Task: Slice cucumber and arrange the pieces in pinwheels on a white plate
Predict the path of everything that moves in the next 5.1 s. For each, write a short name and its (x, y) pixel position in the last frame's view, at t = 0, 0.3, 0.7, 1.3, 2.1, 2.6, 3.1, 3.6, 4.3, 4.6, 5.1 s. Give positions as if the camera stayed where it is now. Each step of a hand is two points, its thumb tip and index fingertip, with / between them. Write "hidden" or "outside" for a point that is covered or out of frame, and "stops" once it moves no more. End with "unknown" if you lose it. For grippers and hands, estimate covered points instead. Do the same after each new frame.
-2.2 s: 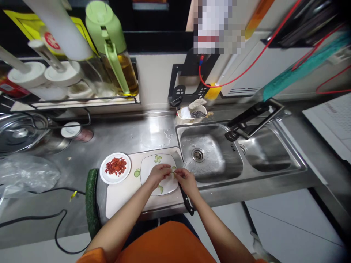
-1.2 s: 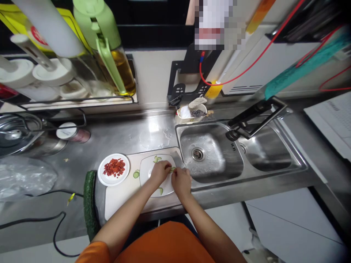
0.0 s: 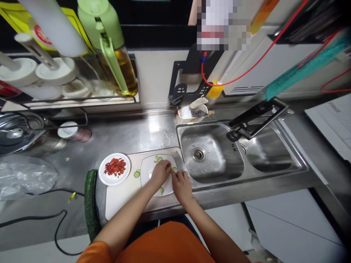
thin cucumber slice: (137, 174) (137, 174) (137, 174) (137, 174) (136, 174) (151, 185) (157, 186) (159, 188) stops
left hand: (169, 167)/(170, 167) (169, 167)/(171, 167) (169, 168)/(171, 169) (135, 174)/(136, 170) (133, 177)/(133, 177) (152, 184)/(150, 184) (156, 184)/(154, 180) (155, 190)/(157, 190) (156, 190)/(159, 192) stops
right hand: (175, 178)/(172, 170) (175, 178)/(171, 170) (175, 178)/(172, 171) (171, 184)/(168, 180) (165, 187)/(163, 185) (154, 182)/(152, 183) (160, 184)/(158, 184) (163, 184)/(161, 186) stops

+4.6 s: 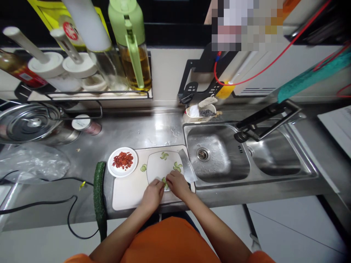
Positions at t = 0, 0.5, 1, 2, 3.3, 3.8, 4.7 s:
thin cucumber slice: (144, 168) (144, 168) (143, 168) (150, 174) (152, 171) stops
left hand: (163, 186)/(166, 186) (164, 186)/(167, 187) (141, 173)/(142, 167) (150, 175)/(147, 176) (149, 172)/(150, 171) stops
right hand: (168, 179)/(167, 181) (168, 180)/(167, 182) (173, 180)/(171, 183) (155, 174)/(153, 170) (156, 169)/(154, 170) (154, 167)/(153, 169) (156, 174)/(152, 171)

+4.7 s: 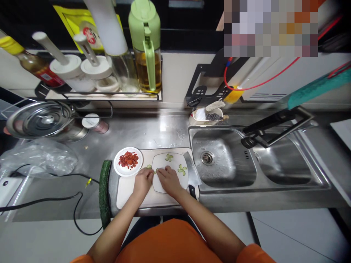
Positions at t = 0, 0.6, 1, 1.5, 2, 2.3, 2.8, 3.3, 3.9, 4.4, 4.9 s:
thin cucumber slice: (149, 167) (149, 167) (149, 168) (153, 174) (157, 174) stops
left hand: (152, 172)/(155, 172) (148, 170)/(148, 164) (148, 169)/(149, 166) (150, 175)/(151, 176) (156, 171)/(154, 177) (157, 174)/(154, 173) (152, 169)/(154, 168) stops
right hand: (161, 175)/(156, 173) (164, 176)/(161, 174) (165, 179)/(161, 178) (158, 175)/(153, 172) (161, 176)/(159, 178) stops

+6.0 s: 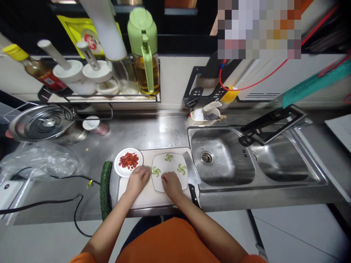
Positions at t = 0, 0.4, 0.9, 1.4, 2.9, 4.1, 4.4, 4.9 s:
red goji berry: hidden hidden (130, 166) (159, 173) stops
red goji berry: hidden hidden hidden hidden hidden hidden (130, 165) (137, 168)
left hand: (148, 172)/(150, 171) (130, 165)/(130, 162) (129, 166)/(130, 165) (154, 175)/(157, 174) (155, 173)/(157, 171) (130, 166)/(130, 165) (131, 165)/(132, 166) (138, 165)/(138, 165)
right hand: (164, 178)/(162, 180) (165, 182)/(163, 184) (166, 182)/(164, 184) (162, 173)/(160, 175) (159, 172)/(158, 175) (165, 176)/(163, 178) (166, 177)/(164, 179) (161, 174)/(160, 175)

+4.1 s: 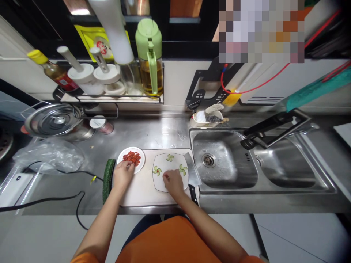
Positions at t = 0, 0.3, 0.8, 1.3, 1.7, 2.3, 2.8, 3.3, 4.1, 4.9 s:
red goji berry: hidden (132, 163) (139, 166) (152, 167) (161, 169) (170, 158) stops
left hand: (132, 164)/(133, 163) (133, 163)/(134, 164) (140, 163)/(140, 163) (152, 166)/(152, 167) (160, 170)/(159, 169) (168, 159)/(169, 160) (168, 157)/(169, 160) (166, 157)/(167, 159) (128, 163)/(128, 160) (140, 166)/(140, 166)
right hand: (166, 175)/(164, 178) (166, 176)/(165, 178) (162, 173)/(161, 174) (156, 168)/(154, 168) (165, 170)/(163, 171) (173, 159)/(171, 159) (173, 158)/(171, 159) (173, 158)/(171, 159) (170, 167)/(168, 169) (167, 175)/(165, 176)

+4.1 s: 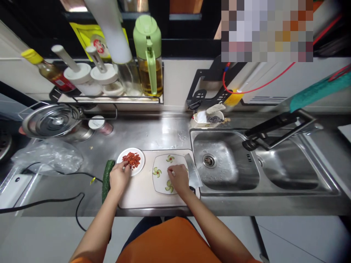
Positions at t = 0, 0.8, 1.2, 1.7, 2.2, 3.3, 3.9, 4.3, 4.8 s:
red goji berry: hidden (140, 167) (174, 177) (183, 174) (183, 172) stops
left hand: (128, 165)/(128, 162) (139, 168)/(139, 167) (171, 178)/(173, 177) (178, 174)/(181, 174) (180, 173)/(183, 171) stops
right hand: (170, 169)/(168, 170) (167, 177)/(165, 178) (179, 178)/(177, 177) (185, 175)/(183, 175) (186, 174)/(185, 174) stops

